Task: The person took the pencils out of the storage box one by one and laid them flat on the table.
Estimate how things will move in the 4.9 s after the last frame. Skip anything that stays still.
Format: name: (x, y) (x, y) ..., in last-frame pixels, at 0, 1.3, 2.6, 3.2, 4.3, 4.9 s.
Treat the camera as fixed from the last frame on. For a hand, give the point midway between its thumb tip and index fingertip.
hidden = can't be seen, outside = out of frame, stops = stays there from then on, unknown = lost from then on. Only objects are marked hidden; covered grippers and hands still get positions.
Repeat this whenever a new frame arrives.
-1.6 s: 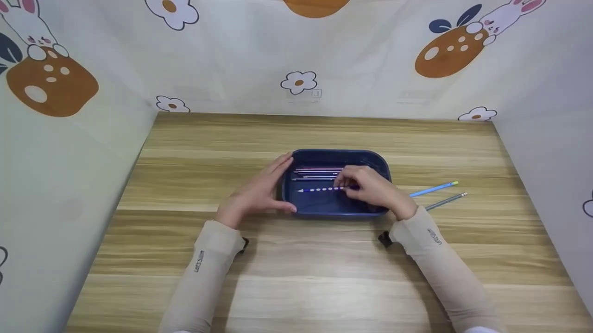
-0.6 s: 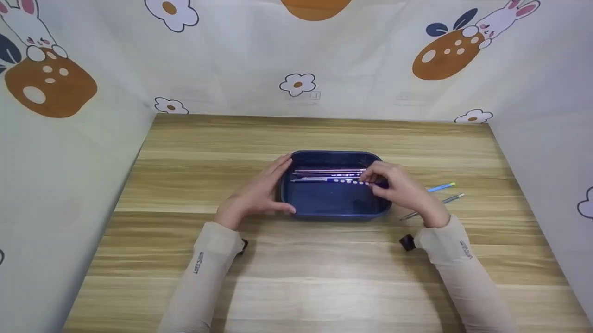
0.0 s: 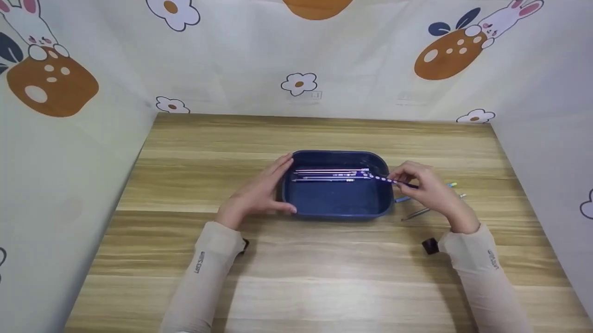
purple pencil with pale spots: (391, 180) (426, 181) stops
right hand: (389, 185) (429, 186) (430, 182) (426, 182) (426, 177) (422, 176)

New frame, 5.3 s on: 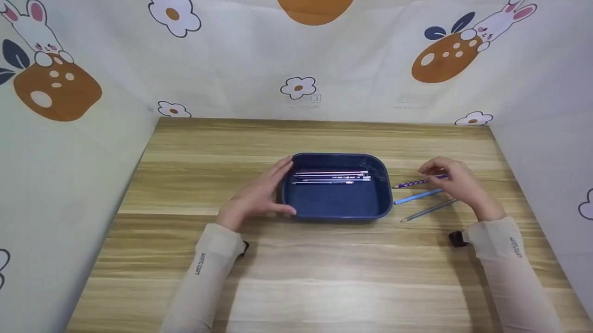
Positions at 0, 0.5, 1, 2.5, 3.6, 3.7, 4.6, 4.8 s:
right hand: (420, 177) (414, 178) (408, 179) (381, 181) (354, 183) (350, 184) (326, 190) (325, 190)

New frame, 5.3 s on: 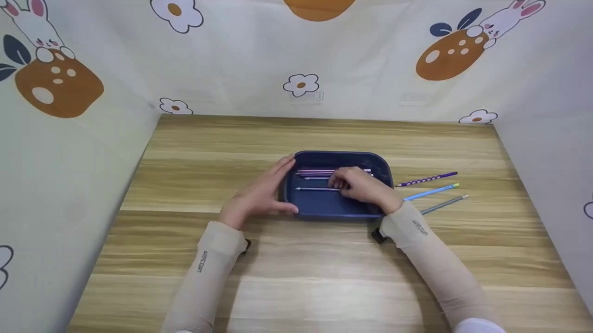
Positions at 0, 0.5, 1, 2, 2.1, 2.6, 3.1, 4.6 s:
dark purple striped pencil with eraser: (326, 190) (328, 189) (332, 186) (373, 181) (380, 181) (399, 173) (416, 166) (415, 169)
right hand: (332, 190) (334, 190) (340, 188) (377, 185) (383, 185) (407, 179) (422, 172) (415, 170)

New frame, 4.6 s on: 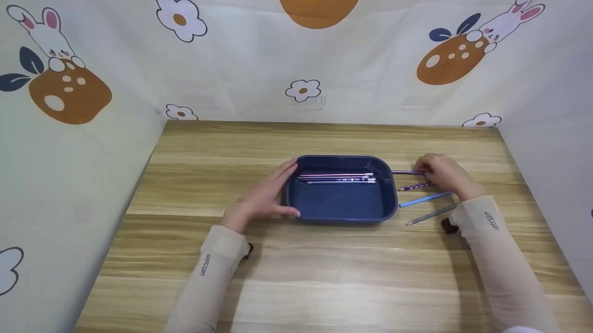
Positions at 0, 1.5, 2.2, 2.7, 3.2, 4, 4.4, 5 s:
teal pencil with eraser: (341, 182) (341, 182) (341, 182) (341, 182) (341, 182) (341, 182) (334, 189) (331, 193)
right hand: (418, 174) (406, 167) (380, 176) (353, 184) (336, 187) (328, 187) (333, 190) (329, 194)

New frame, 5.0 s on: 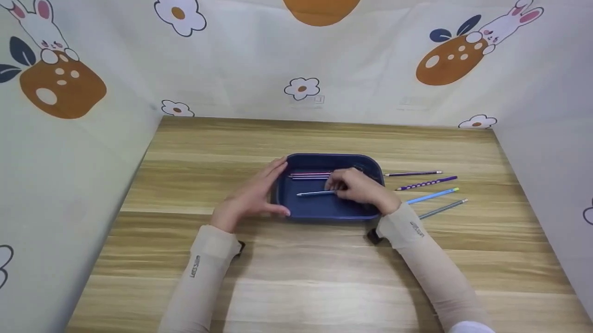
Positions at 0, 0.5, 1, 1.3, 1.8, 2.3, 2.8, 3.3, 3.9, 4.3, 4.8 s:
teal pencil with eraser: (331, 192) (330, 192) (339, 188) (349, 191) (372, 196) (402, 206) (423, 219) (433, 228) (436, 226) (439, 223) (440, 222)
right hand: (327, 193) (328, 193) (336, 190) (347, 192) (371, 199) (400, 210) (423, 222) (433, 231) (436, 229) (437, 224) (431, 219)

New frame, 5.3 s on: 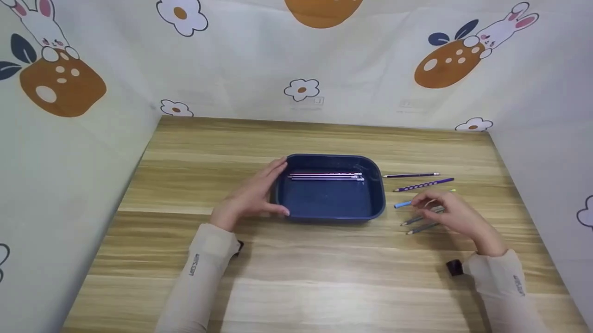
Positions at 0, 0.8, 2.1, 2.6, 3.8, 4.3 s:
right hand: (412, 211) (381, 201) (337, 188) stops

